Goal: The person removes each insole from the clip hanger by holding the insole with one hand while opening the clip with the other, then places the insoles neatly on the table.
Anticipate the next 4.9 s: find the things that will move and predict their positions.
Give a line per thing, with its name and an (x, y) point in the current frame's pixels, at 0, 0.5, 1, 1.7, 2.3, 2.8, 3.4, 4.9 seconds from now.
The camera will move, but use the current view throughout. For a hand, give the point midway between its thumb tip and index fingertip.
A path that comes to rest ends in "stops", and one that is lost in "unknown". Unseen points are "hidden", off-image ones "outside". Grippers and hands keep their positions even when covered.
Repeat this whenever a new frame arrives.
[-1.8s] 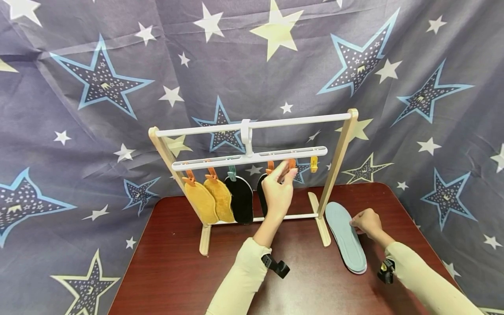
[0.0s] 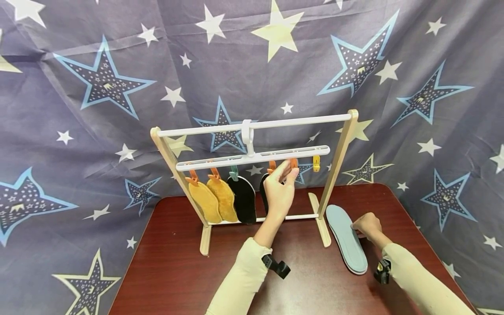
black insole: (264, 194) (264, 194) (264, 194) (264, 194) (264, 194) (264, 194) (277, 199) (273, 204)
left hand: (287, 163) (289, 163) (290, 163) (289, 163) (260, 165) (264, 167) stops
right hand: (346, 227) (346, 227) (346, 225) (336, 217) (316, 203) (294, 195) (283, 195) (278, 197)

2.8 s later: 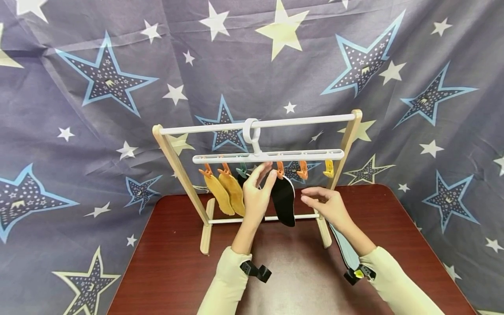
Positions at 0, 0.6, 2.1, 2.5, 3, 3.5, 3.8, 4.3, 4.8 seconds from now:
white clip hanger: (264, 157) (262, 156) (254, 156) stops
right hand: (296, 195) (285, 195) (279, 197) stops

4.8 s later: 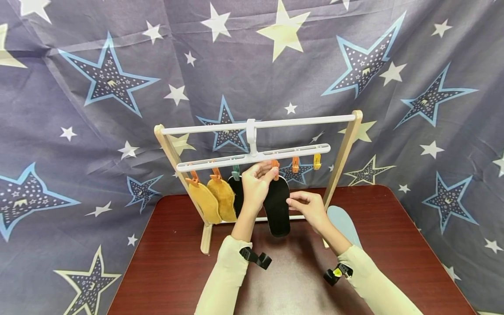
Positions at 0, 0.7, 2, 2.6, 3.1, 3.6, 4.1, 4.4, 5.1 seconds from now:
black insole: (277, 207) (277, 206) (279, 207) (280, 206) (284, 206) (290, 206) (298, 207) (304, 208) (319, 207)
right hand: (280, 197) (280, 197) (281, 198) (283, 197) (288, 197) (294, 198) (302, 199) (309, 200) (322, 200)

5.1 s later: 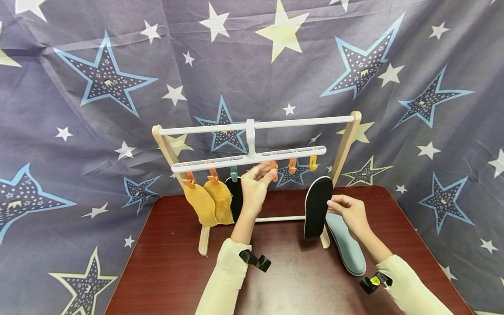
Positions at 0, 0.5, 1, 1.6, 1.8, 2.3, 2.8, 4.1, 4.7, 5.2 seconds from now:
black insole: (317, 207) (329, 210) (341, 213) (347, 219) (349, 221) (348, 226) (347, 228) (346, 233) stops
right hand: (320, 200) (331, 202) (342, 205) (349, 208) (351, 210) (349, 215) (347, 216) (344, 219) stops

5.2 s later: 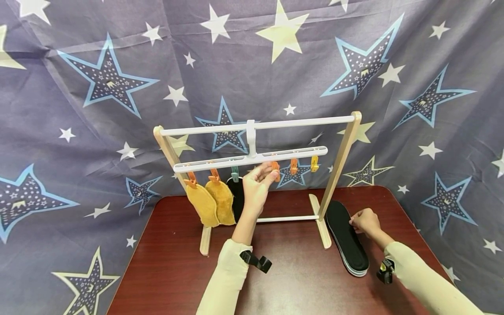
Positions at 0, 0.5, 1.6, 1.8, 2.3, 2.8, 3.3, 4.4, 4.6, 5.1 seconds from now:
white clip hanger: (252, 158) (252, 158) (254, 158) (254, 158) (256, 157) (261, 157) stops
left hand: (269, 168) (268, 168) (270, 168) (270, 167) (270, 168) (271, 168) (272, 168) (273, 167) (272, 168) (245, 173)
right hand: (343, 222) (344, 222) (343, 224) (343, 225) (343, 225) (343, 226) (343, 226) (342, 222) (338, 220) (318, 206)

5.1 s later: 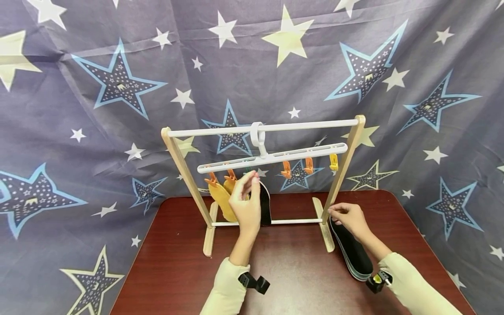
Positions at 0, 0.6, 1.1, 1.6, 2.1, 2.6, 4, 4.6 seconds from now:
black insole: (264, 203) (264, 203) (264, 203) (258, 201) (255, 201) (254, 203) (253, 204) (255, 209)
left hand: (250, 174) (239, 175) (240, 172) stops
right hand: (321, 209) (291, 203) (275, 200) (262, 200) (258, 202) stops

